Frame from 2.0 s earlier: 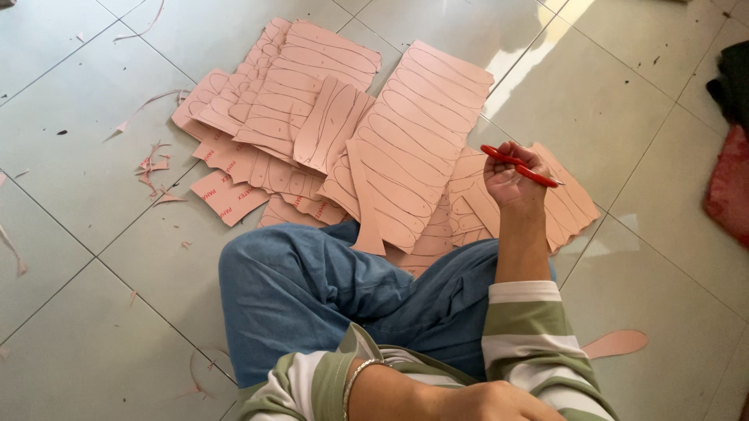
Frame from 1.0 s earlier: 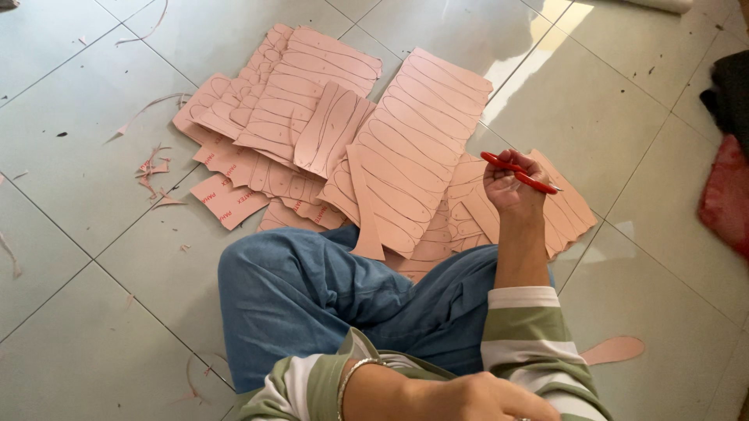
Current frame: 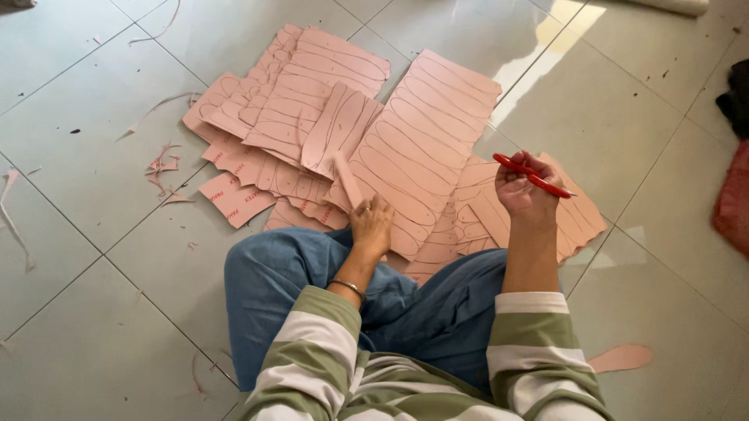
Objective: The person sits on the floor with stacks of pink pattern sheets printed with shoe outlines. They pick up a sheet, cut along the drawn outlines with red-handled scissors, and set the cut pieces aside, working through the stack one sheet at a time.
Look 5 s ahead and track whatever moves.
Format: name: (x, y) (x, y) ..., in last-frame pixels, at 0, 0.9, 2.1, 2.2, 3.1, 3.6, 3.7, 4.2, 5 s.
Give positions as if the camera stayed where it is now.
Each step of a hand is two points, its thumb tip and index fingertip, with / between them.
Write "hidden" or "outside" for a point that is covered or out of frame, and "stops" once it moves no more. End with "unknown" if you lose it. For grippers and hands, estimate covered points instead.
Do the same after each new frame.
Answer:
red-handled scissors: (532, 177) (529, 177) (529, 179) (532, 173) (430, 167) (373, 219) (372, 218) (383, 218) (508, 153)
large pink pattern sheet: (424, 152) (425, 156) (426, 129) (411, 113) (287, 156) (180, 241) (192, 233) (220, 213) (331, 155)
pink offcut strip: (353, 194) (354, 228) (372, 249) stops
left hand: (388, 231)/(394, 206) (368, 217)/(345, 177) (392, 187)/(384, 197) (380, 178)/(376, 184) (369, 191)/(375, 186) (325, 183)/(334, 173) (335, 183)/(346, 174) (355, 190)/(367, 186) (401, 218)/(381, 177)
right hand: (530, 154)/(529, 150) (524, 155)/(518, 149) (519, 155)/(520, 152) (518, 154)/(521, 150) (402, 193)/(404, 177) (367, 243)/(361, 226) (367, 243)/(359, 224) (384, 229)/(367, 228) (477, 161)/(467, 139)

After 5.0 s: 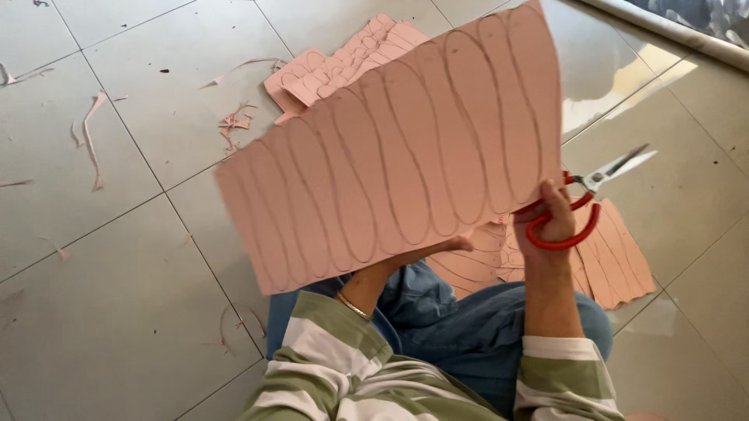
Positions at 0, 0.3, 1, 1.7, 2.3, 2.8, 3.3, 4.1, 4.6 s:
red-handled scissors: (582, 193) (674, 220) (617, 201) (461, 243) (440, 242) stops
large pink pattern sheet: (404, 152) (487, 139) (467, 104) (395, 120) (445, 142) (444, 142) (445, 140) (447, 144) (448, 146)
left hand: (467, 230)/(455, 185) (441, 253)/(433, 197) (397, 190)/(395, 163) (388, 183)/(377, 159) (409, 200)/(405, 181) (412, 207)/(407, 186) (412, 206)/(407, 187) (407, 196)/(410, 201) (411, 201)/(415, 205)
right hand: (547, 193)/(542, 169) (657, 190)/(656, 171) (633, 180)/(601, 175) (462, 250)/(456, 261) (437, 246)/(430, 258) (441, 236)/(430, 261) (442, 232)/(435, 264) (440, 235)/(427, 261) (443, 236)/(438, 266)

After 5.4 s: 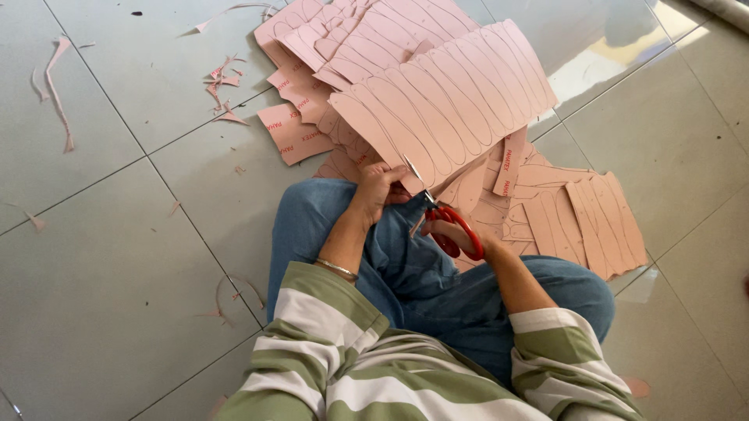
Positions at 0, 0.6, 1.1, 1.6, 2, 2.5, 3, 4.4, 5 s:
red-handled scissors: (438, 209) (438, 211) (437, 211) (437, 215) (437, 216) (433, 218) (436, 220) (437, 218) (464, 207)
left hand: (406, 163)/(411, 171) (407, 163)/(411, 173) (393, 151)/(401, 163) (399, 158)/(408, 169) (404, 162)/(409, 178) (396, 152)/(404, 163) (399, 157)/(406, 171) (388, 144)/(394, 151) (396, 147)/(401, 155)
right hand: (427, 224)/(423, 229) (419, 217)/(422, 230) (423, 210)/(428, 235) (420, 213)/(428, 234) (423, 215)/(427, 236) (420, 216)/(418, 234) (419, 216)/(421, 238) (413, 211)/(413, 231) (484, 192)/(458, 236)

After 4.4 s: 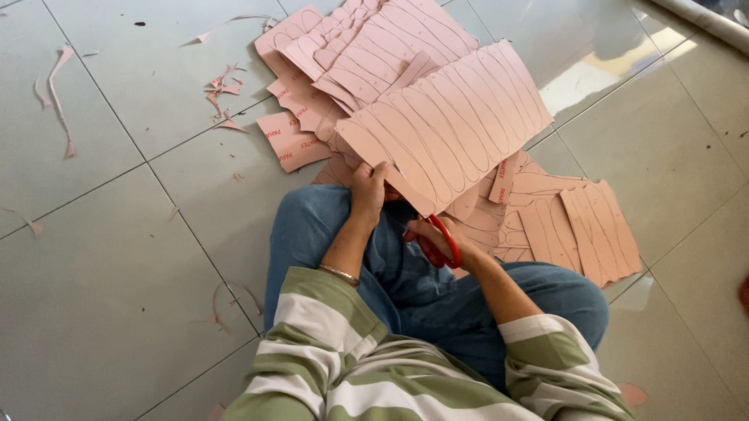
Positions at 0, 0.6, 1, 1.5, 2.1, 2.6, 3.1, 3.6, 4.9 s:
red-handled scissors: (434, 228) (460, 218) (455, 224) (439, 217) (440, 212) stops
large pink pattern sheet: (446, 124) (451, 124) (458, 133) (463, 135) (472, 133) (469, 132) (470, 132) (470, 130) (470, 122)
left hand: (386, 156)/(393, 163) (394, 159)/(399, 167) (402, 167)/(405, 180) (405, 170)/(406, 180) (406, 164)/(408, 181) (398, 154)/(405, 164) (402, 158)/(407, 168) stops
right hand: (411, 221)/(411, 241) (479, 204)/(454, 246) (460, 201)/(442, 247) (452, 191)/(420, 228) (454, 193)/(421, 232) (445, 198)/(421, 237) (449, 194)/(417, 236) (446, 197)/(423, 234) (434, 202)/(441, 232)

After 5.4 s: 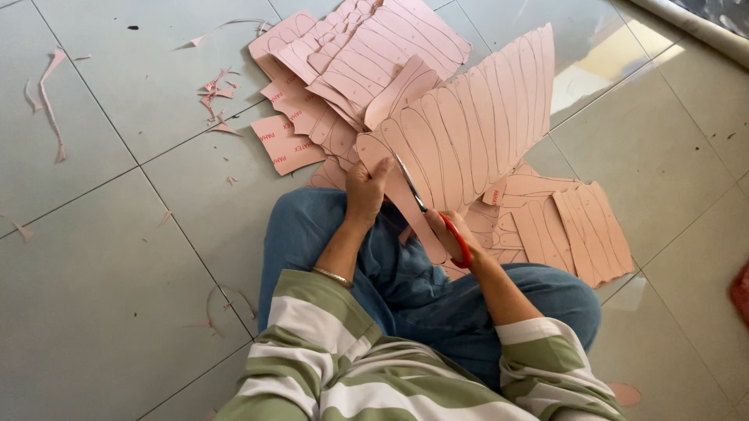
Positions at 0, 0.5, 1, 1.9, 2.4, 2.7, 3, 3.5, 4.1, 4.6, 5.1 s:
red-handled scissors: (431, 215) (430, 218) (429, 216) (432, 215) (431, 214) (430, 213) (430, 213) (429, 210) (449, 198) (427, 216) (427, 217)
large pink pattern sheet: (465, 129) (462, 129) (463, 132) (476, 148) (492, 154) (486, 153) (500, 158) (509, 162) (483, 170) stops
pink shoe-shaped cut piece: hidden hidden hidden hidden hidden hidden hidden (415, 229) (403, 217) (396, 218) (401, 223)
left hand: (389, 158)/(392, 159) (387, 158)/(388, 167) (389, 164)/(391, 162) (400, 173)/(404, 181) (404, 179)/(409, 186) (404, 177)/(409, 186) (408, 182)/(413, 189) (410, 187)/(417, 191) (407, 186)/(404, 175) (408, 178)/(401, 179) (405, 178)/(401, 178)
right hand: (427, 207)/(427, 235) (421, 211)/(433, 238) (422, 213)/(438, 236) (425, 207)/(435, 234) (428, 206)/(436, 236) (427, 203)/(435, 236) (426, 201)/(433, 234) (430, 196)/(426, 228) (454, 197)/(424, 207) (432, 229)/(410, 224) (432, 224)/(422, 240)

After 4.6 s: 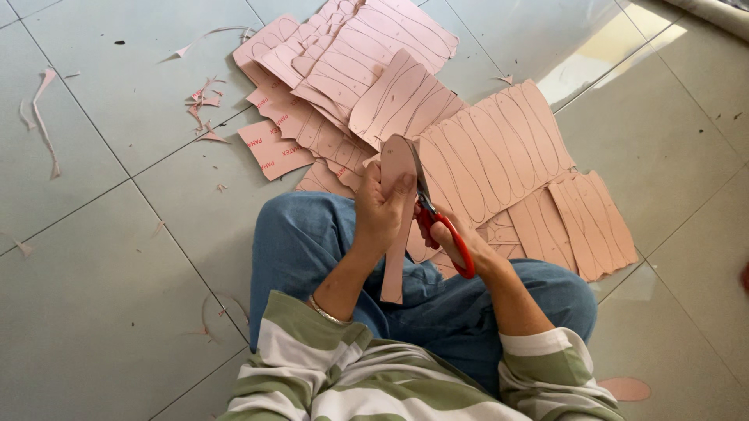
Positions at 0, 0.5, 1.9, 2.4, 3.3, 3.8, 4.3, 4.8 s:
red-handled scissors: (431, 213) (431, 213) (432, 215) (435, 213) (444, 210) (484, 182) (454, 189) (423, 212)
pink shoe-shaped cut piece: (399, 216) (404, 220) (406, 230) (401, 237) (395, 242) (393, 233) (377, 143) (331, 128)
left hand: (410, 174)/(403, 176) (407, 174)/(402, 174) (411, 183)/(401, 181) (415, 189)/(408, 179) (416, 195)/(411, 190) (412, 214)/(434, 206) (419, 187)/(422, 185) (394, 172)/(381, 164)
right hand: (436, 226)/(415, 222) (437, 221)/(427, 237) (440, 221)/(428, 235) (448, 215)/(426, 235) (455, 201)/(437, 237) (461, 191)/(457, 197) (429, 204)/(427, 205) (421, 220)/(407, 219)

